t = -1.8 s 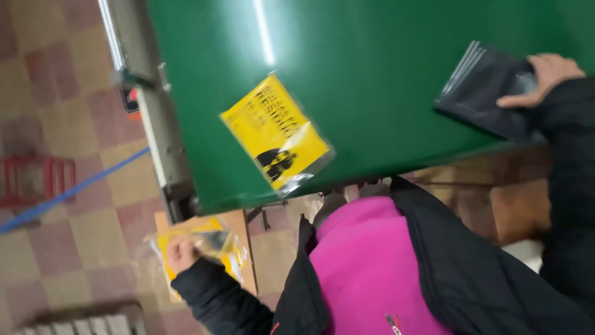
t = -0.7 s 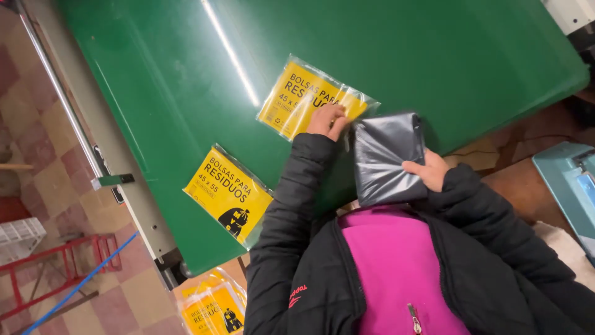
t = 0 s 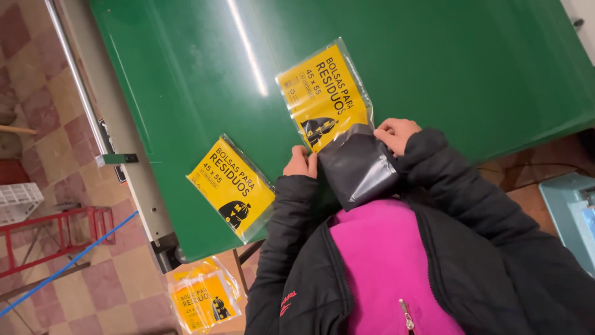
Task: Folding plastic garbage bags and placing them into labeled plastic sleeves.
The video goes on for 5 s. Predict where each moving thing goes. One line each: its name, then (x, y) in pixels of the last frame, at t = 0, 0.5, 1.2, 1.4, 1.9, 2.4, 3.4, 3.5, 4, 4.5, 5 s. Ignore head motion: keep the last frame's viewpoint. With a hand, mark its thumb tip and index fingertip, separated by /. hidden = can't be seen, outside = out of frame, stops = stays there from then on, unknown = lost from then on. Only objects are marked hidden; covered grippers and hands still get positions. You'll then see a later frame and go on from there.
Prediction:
yellow labeled bag sleeve: (232, 188) (232, 188) (232, 188) (232, 188) (232, 188) (268, 205) (345, 243) (353, 255) (402, 284) (492, 313) (510, 322)
yellow labeled bag sleeve: (325, 96) (220, 133) (203, 188) (198, 255) (192, 175) (231, 161) (383, 267) (394, 278) (457, 307) (516, 297) (509, 266)
bundle of black garbage bags: (359, 169) (277, 190) (209, 245) (205, 292) hidden hidden hidden hidden hidden hidden hidden
taped cardboard pad: (548, 268) (548, 268) (548, 268) (548, 268) (548, 268) (548, 268) (548, 268) (514, 311) (547, 318) outside outside
left hand: (315, 154)/(305, 152) (249, 193)/(243, 190) (202, 246)/(196, 245) (193, 251)/(186, 241) (192, 235)/(187, 228) (246, 186)/(216, 145) (363, 269)/(374, 253) (373, 283)/(387, 272) (439, 309)/(452, 289) (535, 285)/(540, 276) (543, 234)/(528, 226)
right hand: (376, 133)/(379, 133) (258, 148)/(269, 144) (205, 221)/(217, 233) (215, 316)/outside (237, 178)/(243, 180) (284, 181)/(300, 178) outside/(523, 330) outside (480, 318)/(535, 317) (540, 326)/(543, 314) outside

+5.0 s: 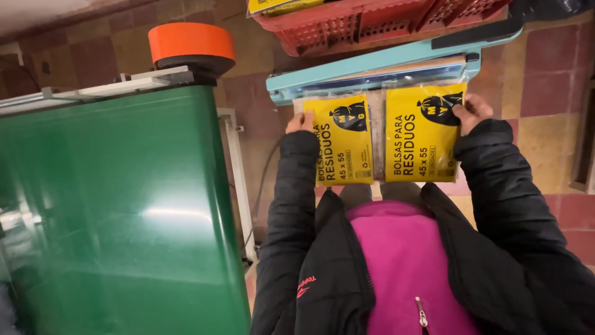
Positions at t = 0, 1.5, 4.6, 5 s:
yellow labeled bag sleeve: (424, 133) (414, 115) (435, 110) (435, 110)
yellow labeled bag sleeve: (338, 140) (344, 124) (323, 123) hidden
left hand: (310, 112)/(308, 115) (333, 101)/(314, 87) (524, 186)/(508, 172) (482, 151)/(468, 140)
right hand: (455, 106)/(455, 97) (407, 103)/(413, 70) unknown

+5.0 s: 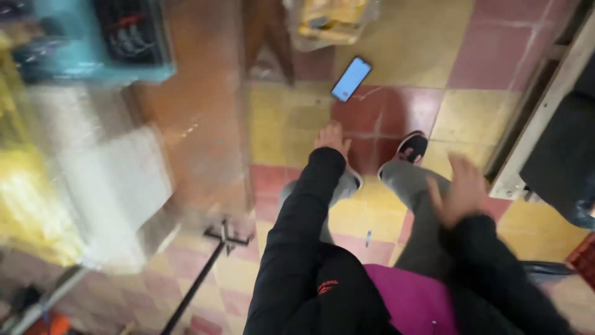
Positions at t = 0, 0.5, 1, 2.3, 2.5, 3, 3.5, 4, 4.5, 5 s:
yellow labeled bag sleeve: (28, 191) hidden hidden outside outside hidden hidden hidden hidden hidden
yellow labeled bag sleeve: hidden hidden hidden (2, 86) (57, 87) outside hidden hidden hidden hidden
smartphone: (351, 79) (352, 74) (581, 143) outside outside hidden hidden hidden hidden hidden
left hand: (350, 141)/(338, 122) (358, 91)/(339, 71) (554, 151)/(585, 111) outside outside outside unknown
right hand: (430, 178)/(452, 155) (462, 183)/(492, 177) (467, 188)/(503, 180) (176, 102)/(187, 86) (132, 90)/(150, 79) unknown

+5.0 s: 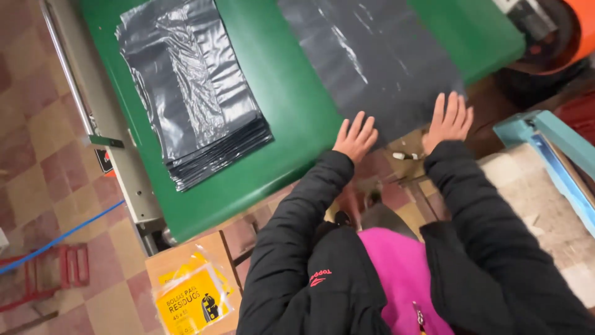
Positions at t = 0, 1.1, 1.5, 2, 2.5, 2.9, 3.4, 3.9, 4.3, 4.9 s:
bundle of black garbage bags: (374, 61) (346, 27) (355, 24) (364, 15) (391, 52) (370, 49) stops
bundle of black garbage bags: (192, 88) (192, 88) (192, 88) (192, 88) (192, 88) (192, 88) (201, 93) (219, 107) (220, 92) (233, 96)
left hand: (367, 140)/(372, 131) (301, 51)/(300, 59) (299, 51)/(301, 57) (344, 71)/(337, 54) (354, 42)/(359, 60) (267, 57)/(251, 50) (212, 130)/(178, 128) (203, 202)/(195, 185) (171, 109)/(167, 106) (178, 114)/(176, 113)
right hand: (430, 125)/(443, 95) outside outside (391, 47)/(376, 26) (411, 75)/(407, 81) (422, 61)/(425, 58) (256, 105)/(263, 116) (286, 149)/(292, 148) (258, 36)/(268, 49) (213, 44)/(210, 30)

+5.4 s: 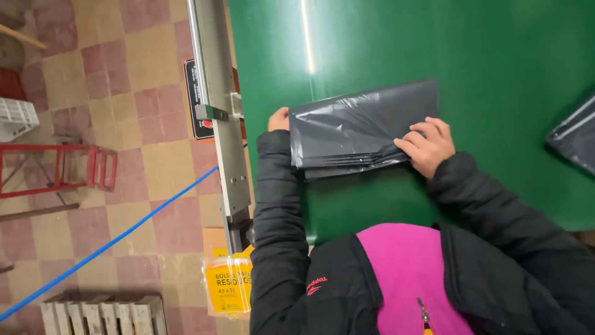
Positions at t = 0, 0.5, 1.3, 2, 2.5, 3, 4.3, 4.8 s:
bundle of black garbage bags: (364, 128) (374, 128) (387, 150) (411, 162) (411, 143) (417, 171) (433, 204) (434, 205)
yellow labeled bag sleeve: (230, 285) (230, 285) (230, 285) (230, 285) (241, 277) (249, 273) (342, 144) (342, 144)
left hand: (293, 113)/(293, 110) (368, 134)/(360, 105) (372, 200)/(367, 195) (375, 164)/(368, 156) (276, 283)/(270, 284) (259, 287)/(258, 286) (383, 178)/(378, 170) (379, 168)/(376, 161)
right hand: (409, 146)/(397, 138) (342, 133)/(345, 105) (386, 211)/(374, 190) (427, 166)/(441, 141) (412, 153)/(418, 145) (418, 193)/(411, 175) (464, 210)/(455, 187) (462, 211)/(454, 187)

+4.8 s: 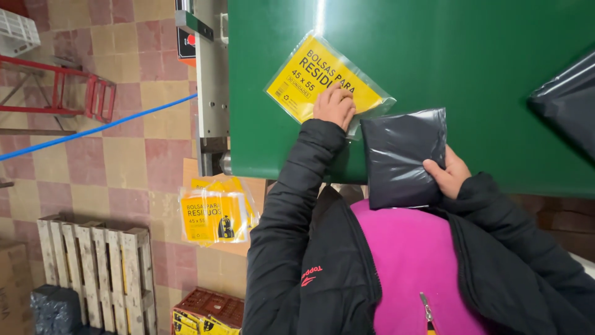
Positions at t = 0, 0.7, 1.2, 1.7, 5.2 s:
bundle of black garbage bags: (569, 104) (569, 104) (569, 104) (569, 104) outside
bundle of black garbage bags: (404, 158) (382, 160) (390, 163) (360, 165) hidden
yellow labeled bag sleeve: (325, 86) (322, 78) (322, 78) (325, 83) (335, 117)
yellow labeled bag sleeve: (214, 216) (214, 216) (214, 216) (214, 216) (224, 185)
left hand: (354, 110)/(352, 103) (338, 115)/(338, 100) (349, 123)/(345, 114) (362, 124)/(362, 109) (233, 179)/(234, 180)
right hand: (425, 161)/(424, 138) (398, 164)/(405, 146) (409, 172)/(414, 153) (374, 161)/(383, 141) outside

